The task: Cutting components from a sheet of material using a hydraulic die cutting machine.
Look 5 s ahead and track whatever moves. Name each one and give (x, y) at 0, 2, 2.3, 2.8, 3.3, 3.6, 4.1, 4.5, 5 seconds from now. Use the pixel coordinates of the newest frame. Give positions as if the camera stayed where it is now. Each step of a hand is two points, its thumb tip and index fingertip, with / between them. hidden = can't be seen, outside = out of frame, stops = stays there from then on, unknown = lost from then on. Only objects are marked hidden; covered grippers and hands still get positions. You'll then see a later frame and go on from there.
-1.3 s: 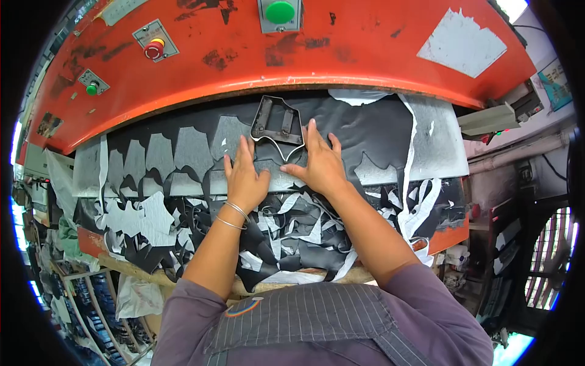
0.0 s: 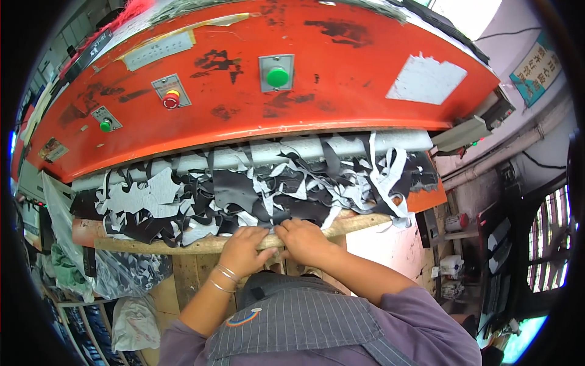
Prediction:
metal cutting die: hidden (300, 111) (306, 112) (306, 118) (306, 118) (306, 118) (306, 118) (301, 108) (336, 136)
sliding press table with cutting board: (256, 160) (260, 164) (260, 164) (260, 164) (260, 164) (256, 164) (273, 155) (292, 155) (292, 155)
left hand: (275, 249)/(265, 237) (283, 142)/(270, 119) (287, 144)/(275, 118) (195, 116)/(176, 108) (161, 167)/(159, 165) (290, 244)/(284, 240) (288, 232)/(281, 234) (301, 156)/(286, 138) (310, 150)/(295, 137)
right hand: (279, 249)/(280, 233) (313, 136)/(320, 106) (320, 140)/(328, 111) (315, 125)/(327, 94) (292, 170)/(307, 154) (319, 254)/(316, 232) (317, 191)/(316, 174) (308, 129)/(306, 108) (344, 157)/(338, 145)

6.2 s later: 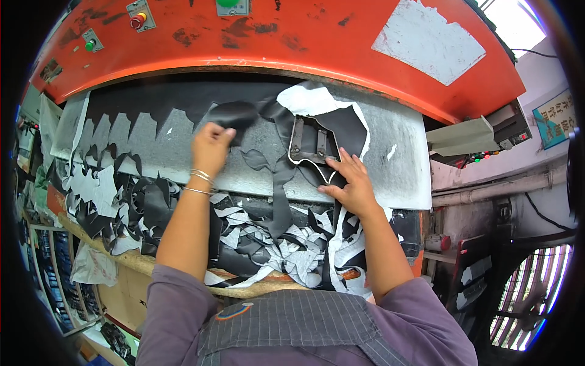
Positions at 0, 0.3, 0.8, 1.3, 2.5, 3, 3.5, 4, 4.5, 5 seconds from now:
metal cutting die: (314, 145) (312, 144) (319, 146) (322, 157) hidden hidden (310, 139) (363, 134) (313, 168) (345, 114)
sliding press table with cutting board: (233, 183) (233, 183) (233, 183) (233, 183) (233, 183) (228, 170) (224, 168) (231, 181) stops
black cut leather piece: (230, 116) (161, 147) stops
white-backed cut leather piece: hidden hidden hidden hidden hidden hidden hidden hidden (271, 180) (242, 148)
left hand: (225, 131)/(216, 136) (145, 172)/(132, 165) (280, 171)/(282, 151) (280, 180)/(281, 159) (61, 131)/(56, 121) (219, 277)/(215, 267) (235, 245)/(229, 240) (284, 189)/(286, 162) (284, 184)/(281, 176) (249, 128)/(242, 98)
right hand: (320, 191)/(329, 160) (320, 191)/(328, 160) (324, 196)/(334, 163) (325, 204)/(334, 170) (150, 125)/(178, 89) (253, 279)/(252, 264) (278, 225)/(285, 195) (340, 158)/(339, 134) (300, 201)/(309, 177) (326, 136)/(353, 124)

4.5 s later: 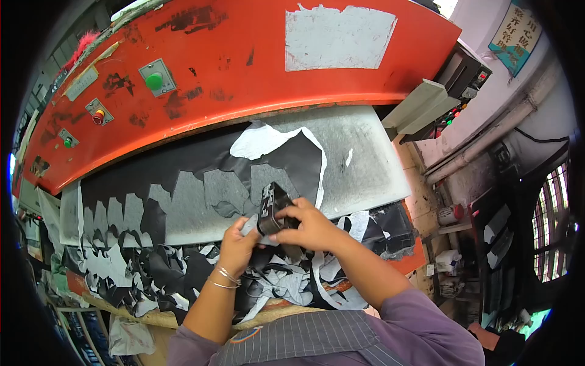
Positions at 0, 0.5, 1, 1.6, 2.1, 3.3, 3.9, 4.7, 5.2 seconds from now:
metal cutting die: (274, 209) (297, 147) (298, 151) (300, 146) (302, 144) (295, 167) (295, 167) (295, 167) (378, 158)
sliding press table with cutting board: (229, 231) (229, 231) (229, 231) (229, 231) (229, 231) (229, 231) (229, 231) (223, 231) (215, 229)
white-backed cut leather piece: (251, 226) (219, 206) (213, 219) stops
left hand: (261, 227)/(259, 220) (218, 189)/(205, 165) (269, 158)/(279, 131) (270, 144)/(284, 118) (269, 136)/(284, 112) (121, 182)/(110, 170) (151, 273)/(151, 267) (263, 310)/(257, 303) (324, 265)/(324, 247)
right hand: (277, 238)/(281, 214) (290, 172)/(313, 151) (298, 192)/(324, 144) (301, 192)/(323, 141) (306, 185)/(334, 136) (249, 211)/(263, 159) (231, 305)/(237, 286) (291, 213)/(302, 183) (375, 179)/(365, 158)

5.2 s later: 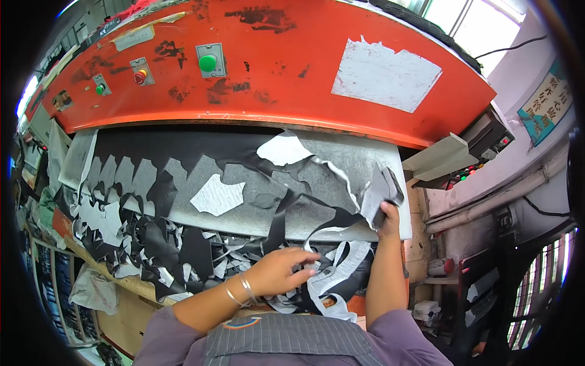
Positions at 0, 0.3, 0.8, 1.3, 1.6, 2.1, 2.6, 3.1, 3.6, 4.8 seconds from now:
metal cutting die: (388, 188) (368, 235) (317, 238) (322, 244) (325, 248) stops
white-backed cut leather piece: (218, 196) (218, 196) (218, 196) (218, 196) (218, 196) (216, 202) (205, 188) (187, 207) (110, 228) (94, 231)
black cut leather piece: (373, 201) (348, 222) (258, 226) (204, 264) (241, 304) (171, 251) (121, 233) (100, 220) (76, 217) (89, 232)
left hand: (313, 274)/(317, 257) (345, 227)/(345, 218) (238, 225)/(249, 220) (195, 270)/(203, 261) (240, 306)/(243, 299) (169, 254)/(164, 250) (119, 236)/(115, 235) (96, 226)/(95, 229) (75, 220)/(70, 219) (86, 239)/(82, 230)
right hand: (379, 208)/(375, 186) (340, 252)/(357, 223) (315, 256)/(327, 228) (295, 272)/(305, 227) (267, 237)/(263, 209) (226, 219)/(236, 184) (209, 189)/(221, 175) (189, 209)/(194, 175) (112, 225)/(116, 213) (207, 252)/(212, 239)

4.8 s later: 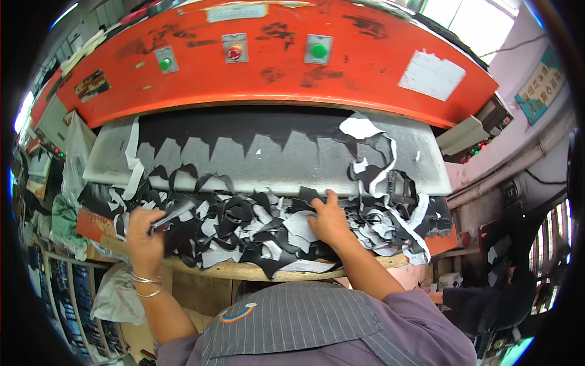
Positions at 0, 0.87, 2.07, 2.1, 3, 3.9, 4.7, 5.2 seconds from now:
metal cutting die: (402, 190) (413, 193) hidden hidden (311, 238) (321, 225) (205, 164) (185, 148)
large black leather sheet: (256, 124) (256, 124) (256, 124) (256, 124) (242, 125) (254, 141) (223, 138) (223, 138)
white-backed cut leather piece: (178, 216) (224, 322) hidden hidden hidden hidden hidden hidden
black cut leather piece: (170, 218) (213, 338) hidden hidden hidden hidden hidden hidden
left hand: (163, 228)/(161, 216) (212, 342)/(201, 336) (261, 318)/(259, 309) (261, 324)/(259, 315) (149, 148)/(145, 146) (142, 175)/(139, 172) (158, 170)/(159, 158) (160, 173)/(155, 153)
right hand: (311, 218)/(314, 206) (410, 201)/(425, 174) (344, 201)/(334, 183) (342, 208)/(331, 190) (352, 142)/(352, 128) (341, 215)/(341, 204) (202, 161)/(206, 147) (178, 174)/(190, 141)

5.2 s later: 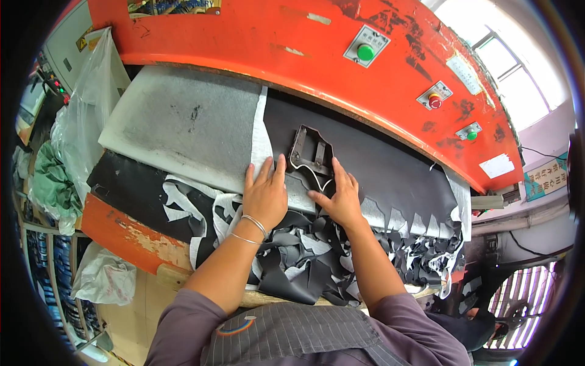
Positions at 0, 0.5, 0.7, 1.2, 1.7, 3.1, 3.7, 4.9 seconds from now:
metal cutting die: (311, 156) (312, 153) (313, 160) (316, 160) (310, 154) hidden hidden (304, 218)
sliding press table with cutting board: (297, 194) (297, 194) (297, 194) (297, 194) (297, 194) (297, 194) (319, 207) (327, 202)
left hand: (281, 185)/(279, 156) (284, 186)/(281, 155) (288, 190)/(286, 159) (292, 178)/(289, 158) (278, 174)/(280, 154) (385, 139)/(379, 140) (288, 320)/(279, 320) (295, 224)/(287, 198)
right hand: (313, 194)/(338, 158) (320, 195)/(341, 160) (322, 200)/(335, 171) (325, 197)/(331, 176) (320, 199)/(344, 159) (507, 185)/(510, 187) (318, 325)/(324, 310) (305, 243)/(298, 214)

